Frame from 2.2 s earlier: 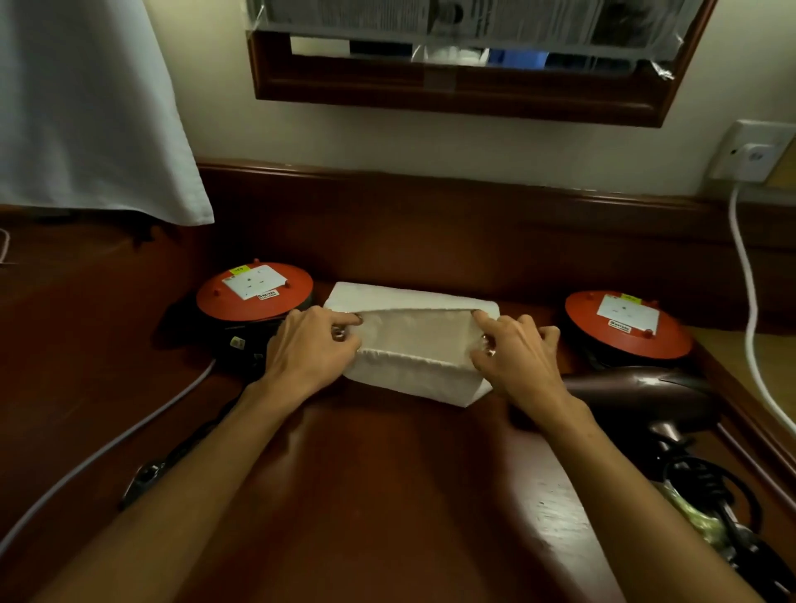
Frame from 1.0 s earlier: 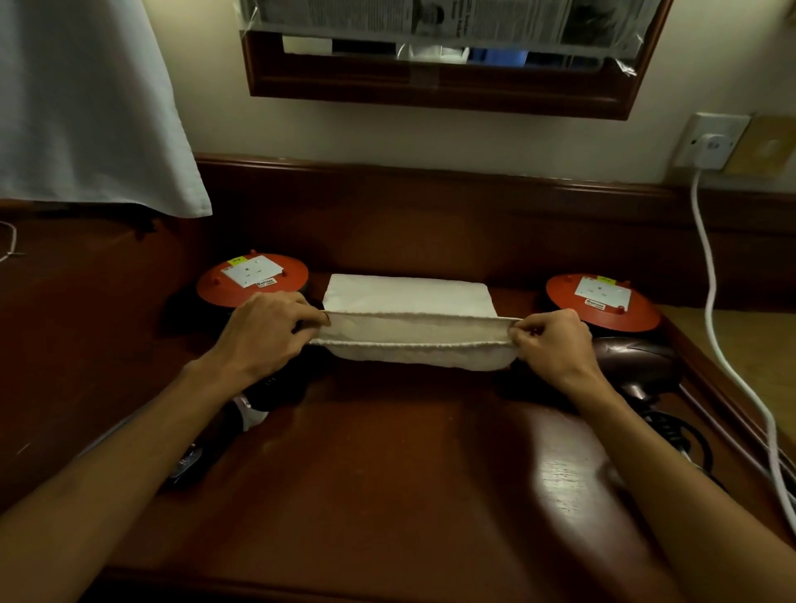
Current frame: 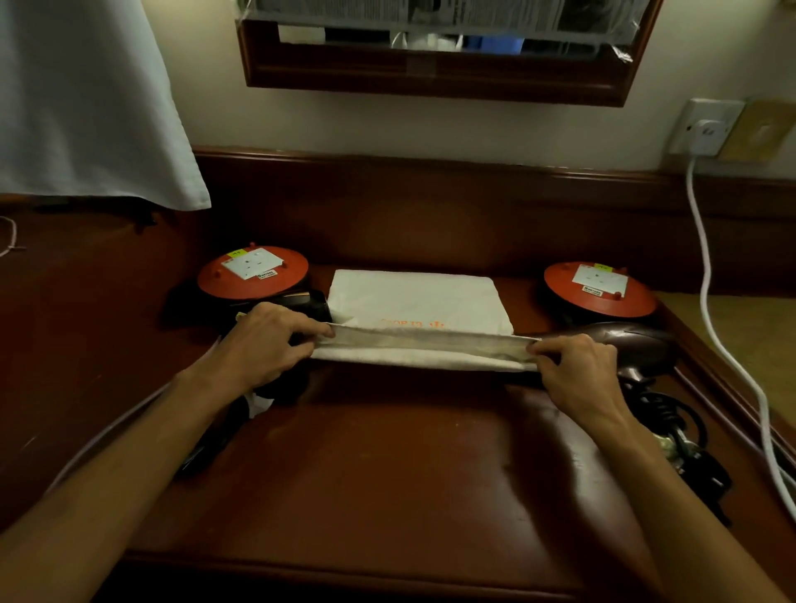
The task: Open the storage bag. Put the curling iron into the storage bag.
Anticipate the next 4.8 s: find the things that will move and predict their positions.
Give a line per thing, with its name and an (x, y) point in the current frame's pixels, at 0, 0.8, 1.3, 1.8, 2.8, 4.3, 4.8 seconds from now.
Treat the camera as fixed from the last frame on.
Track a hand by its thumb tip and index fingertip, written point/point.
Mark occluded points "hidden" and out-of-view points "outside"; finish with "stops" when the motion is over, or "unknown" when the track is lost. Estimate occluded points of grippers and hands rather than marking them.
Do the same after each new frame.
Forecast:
white cloth drawstring bag with orange cords: (420, 321) (417, 343) (426, 344) (426, 344) (439, 351) (459, 343) (446, 349)
metallic purple-brown hair dryer: (628, 353) (628, 353) (624, 358) (537, 407) (494, 363) hidden hidden
left hand: (313, 344)/(331, 326) (468, 398)/(458, 374) (475, 370)/(468, 366) (480, 318)/(474, 313) (496, 322)/(492, 319) (541, 277)/(535, 278) (499, 322)/(497, 315)
right hand: (542, 353)/(530, 347) (608, 396)/(627, 341) (612, 393)/(629, 326) (561, 469)/(555, 372) (501, 431)/(513, 359) (500, 342)/(499, 327) (480, 385)/(487, 344)

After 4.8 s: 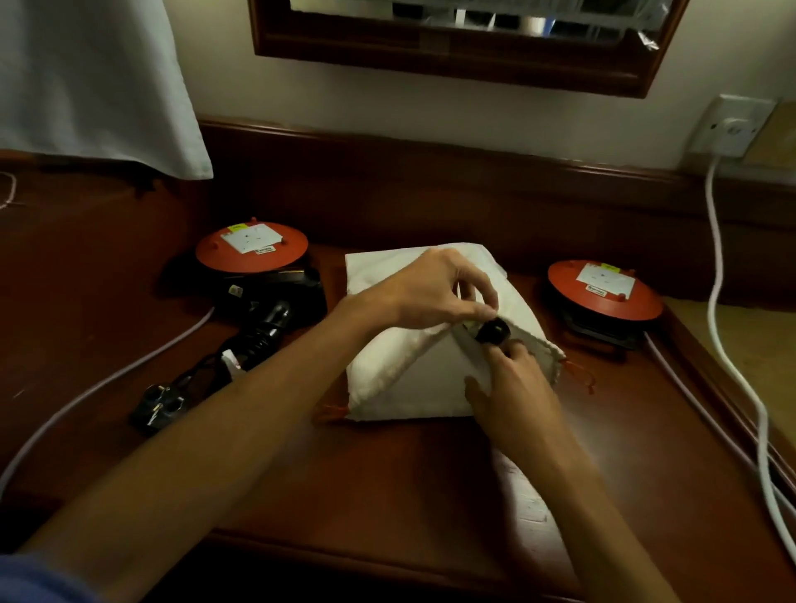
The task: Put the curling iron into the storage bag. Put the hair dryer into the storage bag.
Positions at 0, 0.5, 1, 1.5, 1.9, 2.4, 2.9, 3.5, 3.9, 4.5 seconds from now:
white cloth drawstring bag with orange cords: (435, 336) (436, 324) (432, 332) (444, 343) (444, 343) (444, 343) (433, 346) (457, 334) (454, 335) (434, 330)
black hair dryer with wrapped cord: (277, 310) (277, 310) (277, 310) (337, 289) (381, 283) (492, 299) (538, 321) (428, 337) hidden hidden
left hand: (493, 312)/(491, 306) (395, 371)/(399, 350) (275, 347)/(276, 295) (323, 321)/(318, 280) (388, 377)/(376, 287) (411, 364)/(414, 344) (421, 307)/(419, 311) (426, 260)/(430, 262) (447, 272)/(449, 277) (429, 272)/(433, 273)
right hand: (469, 376)/(481, 335) (439, 353)/(433, 357) (372, 367)/(367, 365) (338, 314)/(322, 309) (382, 312)/(387, 287) (511, 319)/(510, 283) (590, 387)/(557, 318) (452, 383)/(438, 330) (400, 337)/(403, 312) (395, 348)/(400, 325)

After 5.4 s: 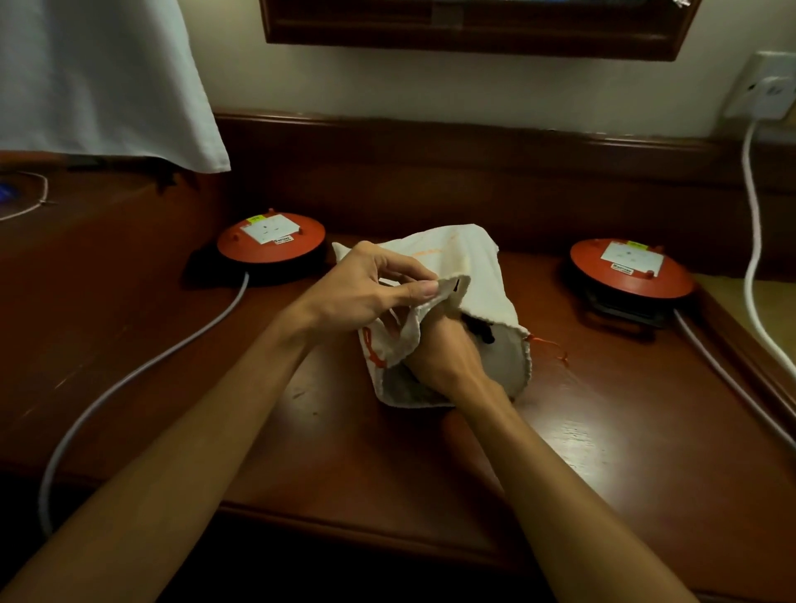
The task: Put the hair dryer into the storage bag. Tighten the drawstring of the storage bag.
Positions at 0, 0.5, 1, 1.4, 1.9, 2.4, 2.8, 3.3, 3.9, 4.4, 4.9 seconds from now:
white cloth drawstring bag with orange cords: (445, 305) (435, 303) (431, 305) (422, 312) (422, 312) (418, 314) (420, 314) (428, 309) (427, 300) stops
left hand: (430, 287)/(436, 291) (411, 303)/(417, 306) (394, 337)/(398, 309) (336, 386)/(330, 367) (300, 367)/(299, 381) (290, 370)/(288, 328) (383, 382)/(348, 349) (380, 360)/(351, 338) (296, 367)/(278, 371) (403, 372)/(376, 381) (368, 339)/(342, 356)
right hand: (386, 322)/(396, 297) (430, 392)/(426, 341) (426, 379)/(427, 347) (535, 366)/(547, 371) (558, 387)/(555, 378) (568, 407)/(566, 375) (501, 367)/(506, 380) (507, 383)/(513, 387) (570, 383)/(577, 397) (453, 363)/(459, 382) (486, 374)/(489, 393)

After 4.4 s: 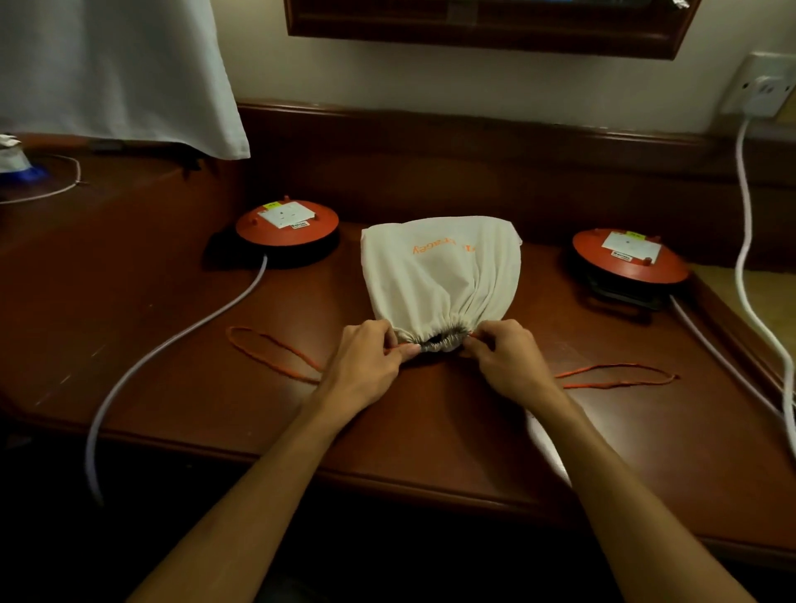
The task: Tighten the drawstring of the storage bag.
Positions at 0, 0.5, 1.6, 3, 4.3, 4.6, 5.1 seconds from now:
white cloth drawstring bag with orange cords: (442, 277) (440, 279) (442, 275) (440, 270) (448, 300) (450, 298) (443, 300)
left hand: (419, 345)/(393, 353) (387, 312)/(364, 328) (307, 289)/(297, 304) (438, 322)/(425, 286) (418, 225)/(407, 201) (414, 245)/(413, 240) (419, 222)/(417, 233)
right hand: (465, 337)/(470, 355) (497, 345)/(500, 363) (590, 333)/(593, 353) (438, 350)/(438, 300) (537, 229)/(536, 237) (514, 253)/(515, 268) (448, 192)/(456, 201)

